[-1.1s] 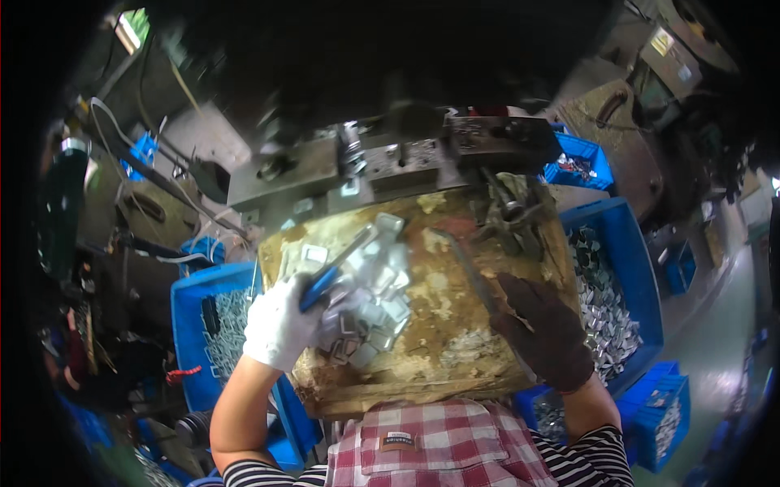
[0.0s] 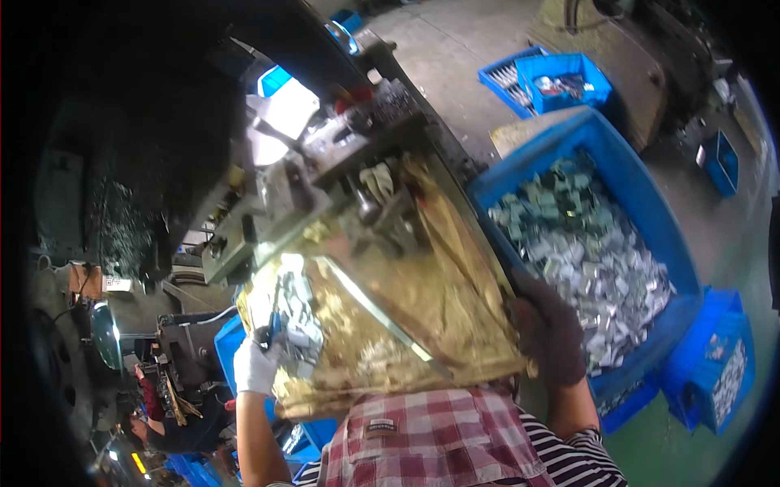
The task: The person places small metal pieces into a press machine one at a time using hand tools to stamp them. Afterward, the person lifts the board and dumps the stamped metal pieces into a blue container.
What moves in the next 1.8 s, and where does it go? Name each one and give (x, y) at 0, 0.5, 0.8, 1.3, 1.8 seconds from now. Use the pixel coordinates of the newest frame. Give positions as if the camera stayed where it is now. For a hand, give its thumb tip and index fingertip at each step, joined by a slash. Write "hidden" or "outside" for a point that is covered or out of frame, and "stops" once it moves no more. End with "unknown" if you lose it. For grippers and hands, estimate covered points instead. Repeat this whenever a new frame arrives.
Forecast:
blue-handled tweezers: (269, 319) (287, 357) (287, 357) hidden hidden
left hand: (278, 343)/(267, 332) (356, 370)/(382, 353) (358, 357)/(383, 339) (325, 336)/(343, 308) (326, 339)/(338, 307)
right hand: (516, 307)/(520, 282) (515, 328)/(525, 283) (544, 297)/(518, 285) (595, 254)/(596, 243) (587, 256)/(593, 247)

